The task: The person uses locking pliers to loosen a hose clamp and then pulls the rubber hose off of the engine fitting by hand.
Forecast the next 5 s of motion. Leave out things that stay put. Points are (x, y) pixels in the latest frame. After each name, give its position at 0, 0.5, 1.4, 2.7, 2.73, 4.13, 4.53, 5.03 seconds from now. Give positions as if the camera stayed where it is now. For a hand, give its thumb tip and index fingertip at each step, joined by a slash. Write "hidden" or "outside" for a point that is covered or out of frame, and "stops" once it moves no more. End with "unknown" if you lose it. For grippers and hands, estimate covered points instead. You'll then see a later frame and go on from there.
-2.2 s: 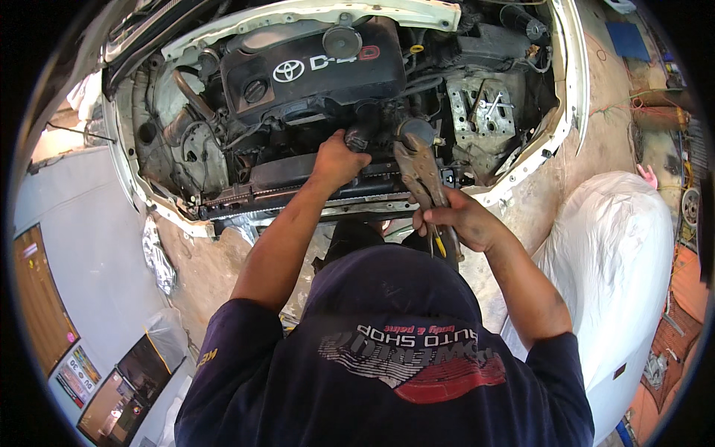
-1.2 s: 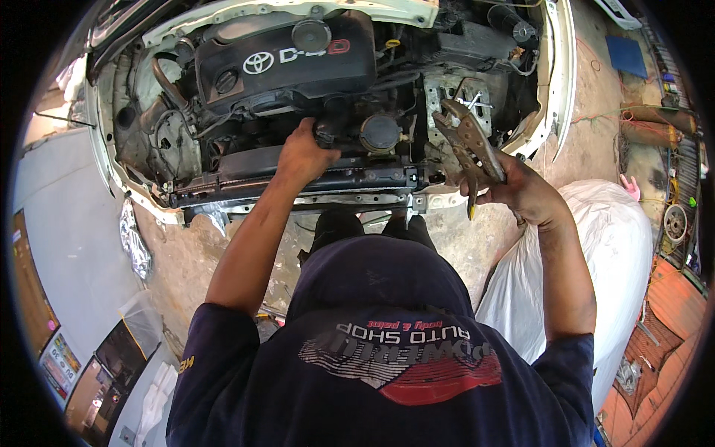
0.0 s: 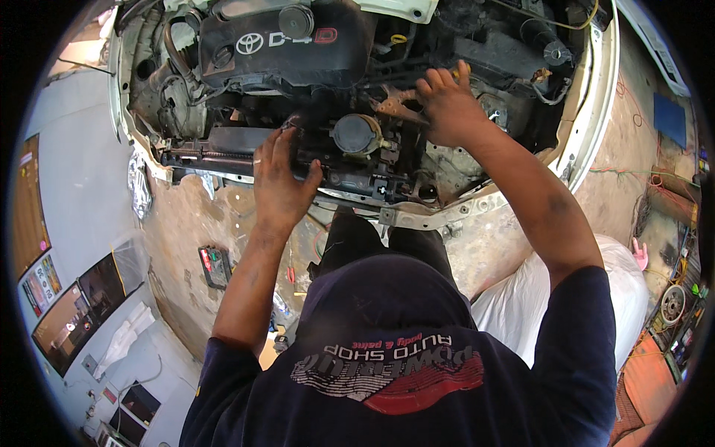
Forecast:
rusty locking pliers: (413, 107) (378, 97) (375, 102) (379, 93) (379, 94) (409, 144) (402, 215) (388, 227)
left hand: (311, 160)/(289, 127) (307, 94)/(303, 102) (318, 82)/(322, 91) (313, 98)/(318, 95) (318, 95)/(324, 93) (379, 184)/(371, 113) (339, 245)/(337, 223) (325, 255)/(327, 226)
right hand: (433, 122)/(424, 84) (396, 98)/(378, 75) (395, 108)/(386, 90) (399, 101)/(405, 105) (408, 103)/(414, 107) (443, 166)/(435, 127) (465, 228)/(462, 203) (455, 211)/(451, 221)

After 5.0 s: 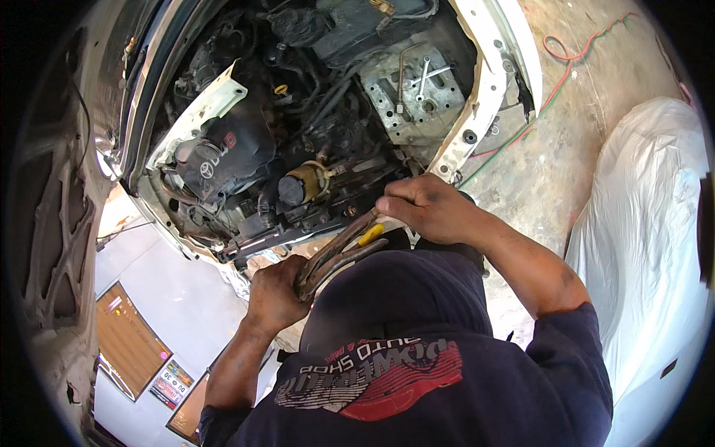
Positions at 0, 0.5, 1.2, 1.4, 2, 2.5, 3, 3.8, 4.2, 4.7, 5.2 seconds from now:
rusty locking pliers: (340, 250) (346, 258) (353, 252) (353, 254) (332, 244) (351, 193) (353, 126) (337, 110) (339, 101) (329, 124) (325, 119)
left hand: (313, 290)/(305, 269) (315, 297)/(309, 277) (316, 287)/(312, 273) (316, 286)/(313, 271) (322, 267)/(314, 254) (325, 218)/(325, 210) (273, 208)/(249, 198) (288, 204)/(269, 187) (288, 205)/(269, 188) (289, 206)/(269, 188) (287, 194)/(280, 182)
right hand: (381, 209)/(398, 214) (379, 207)/(398, 225) (389, 195)/(417, 227) (391, 196)/(414, 227) (365, 223)/(363, 214) (397, 174)/(357, 171) (359, 127)/(359, 123) (334, 115)/(343, 117) (348, 103)/(345, 108) (327, 126)/(343, 132) (332, 122)/(336, 124)

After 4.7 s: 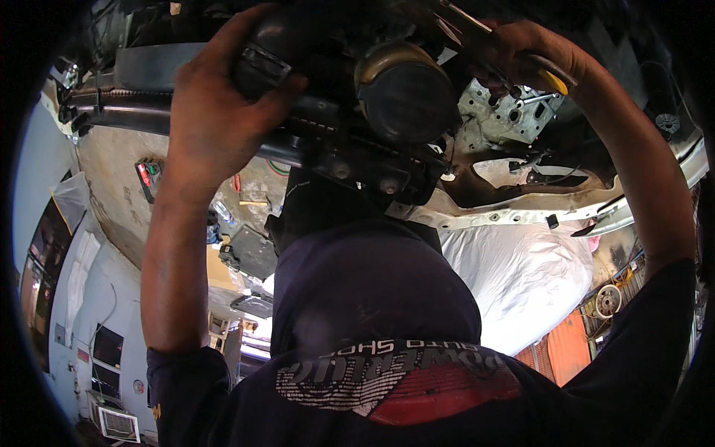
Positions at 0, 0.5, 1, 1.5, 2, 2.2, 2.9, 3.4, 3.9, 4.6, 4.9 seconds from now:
rusty locking pliers: (480, 40) (482, 30) (468, 38) (478, 24) (481, 22) (482, 21) (475, 16) (466, 25) (469, 35) (473, 17) (459, 27)
black rubber radiator hose: (281, 36) (303, 22) (282, 46) (275, 44) (269, 47) hidden hidden hidden hidden (272, 46) (272, 45)
left hand: (299, 81)/(278, 8) (343, 68)/(315, 17) outside outside outside unknown
right hand: (492, 50)/(469, 60) (497, 54)/(478, 46) (490, 56)/(467, 46) (492, 39)/(490, 48) (503, 31)/(502, 38) (501, 28)/(501, 36) (483, 32)/(477, 41) (492, 44)/(478, 49) (491, 62)/(482, 66) (485, 43)/(476, 32) (473, 54)/(464, 25)

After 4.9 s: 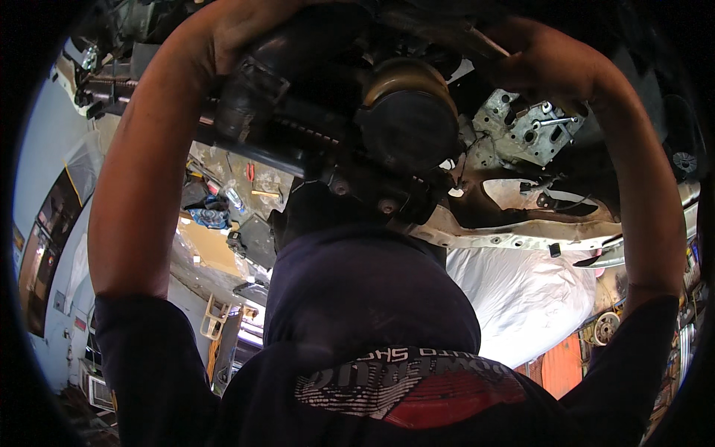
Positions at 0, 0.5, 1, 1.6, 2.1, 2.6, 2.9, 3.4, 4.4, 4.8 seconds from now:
rusty locking pliers: (480, 42) (472, 44) (457, 50) (463, 45) (444, 40) (453, 45) (444, 39) (442, 43) (430, 40) (444, 40)
black rubber radiator hose: (285, 50) (326, 33) (349, 21) (333, 14) (314, 22) (333, 17) (263, 41) (310, 27) (282, 10) (277, 46)
left hand: outside (347, 70)/(326, 41) (310, 48)/(305, 44) (304, 47)/(297, 37) (316, 71)/(301, 48) (333, 52)/(310, 37) (306, 71)/(306, 53) (310, 75)/(292, 58) (272, 50)/(271, 39) (299, 71)/(285, 51)
right hand: (492, 72)/(486, 40) (482, 75)/(480, 51) (480, 75)/(482, 62) (492, 86)/(495, 88) (490, 67)/(481, 51) (482, 78)/(471, 60) (489, 85)/(479, 65) (491, 66)/(475, 55) (483, 77)/(465, 60) (487, 79)/(476, 57)

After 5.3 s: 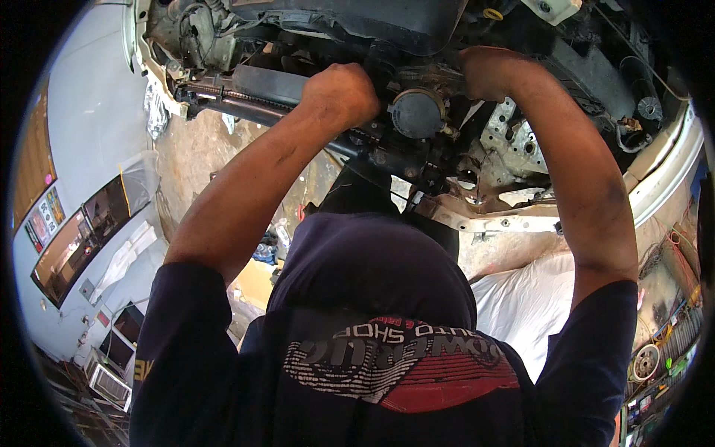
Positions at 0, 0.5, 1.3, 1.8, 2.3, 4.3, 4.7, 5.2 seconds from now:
rusty locking pliers: (449, 76) (445, 76) (397, 112) (438, 160) (415, 223) (403, 219) (364, 213) (328, 195)
black rubber radiator hose: (374, 73) (373, 76) (297, 142) (307, 160) (317, 186) (327, 149) (334, 135) (347, 111)
left hand: (359, 100)/(350, 95) (364, 105)/(350, 100) (314, 179)/(305, 157) (269, 196)/(309, 143) (280, 215)/(294, 160) (315, 201)/(335, 187) (314, 189)/(330, 164) (327, 136)/(340, 129)
right hand: (479, 90)/(470, 78) (480, 93)/(475, 82) (455, 124)/(437, 98) (457, 204)/(468, 167) (401, 256)/(422, 247) (419, 246)/(425, 245) (381, 243)/(389, 231) (345, 225)/(351, 216)

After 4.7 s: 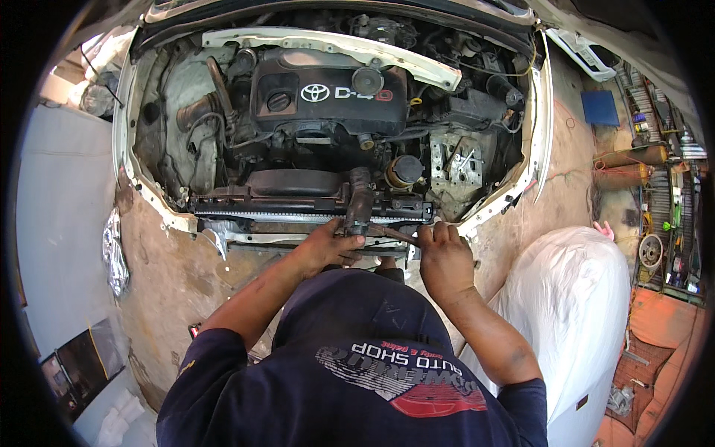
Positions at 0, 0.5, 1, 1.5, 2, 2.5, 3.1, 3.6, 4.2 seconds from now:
rusty locking pliers: (404, 237) (385, 225) (385, 178) (390, 176) (395, 177) (402, 184) (404, 184) (408, 181) (406, 175)
black rubber radiator hose: (360, 201) (362, 185) (349, 158) (353, 158) (365, 172) (369, 179) stops
left hand: (363, 238)/(356, 230) (360, 199)/(353, 205) (364, 166)/(344, 178) (370, 167)/(352, 180) (383, 154)/(375, 162) (381, 160)/(365, 165) (381, 156)/(372, 160) (391, 166)/(381, 170) (385, 165)/(378, 167)
right hand: (424, 250)/(426, 239) (403, 239)/(404, 232) (407, 183)/(403, 179) (415, 178)/(409, 174) (419, 176)/(413, 173) (431, 187)/(419, 179) (432, 183)/(421, 175) (434, 177)/(423, 172) (432, 173)/(423, 168)

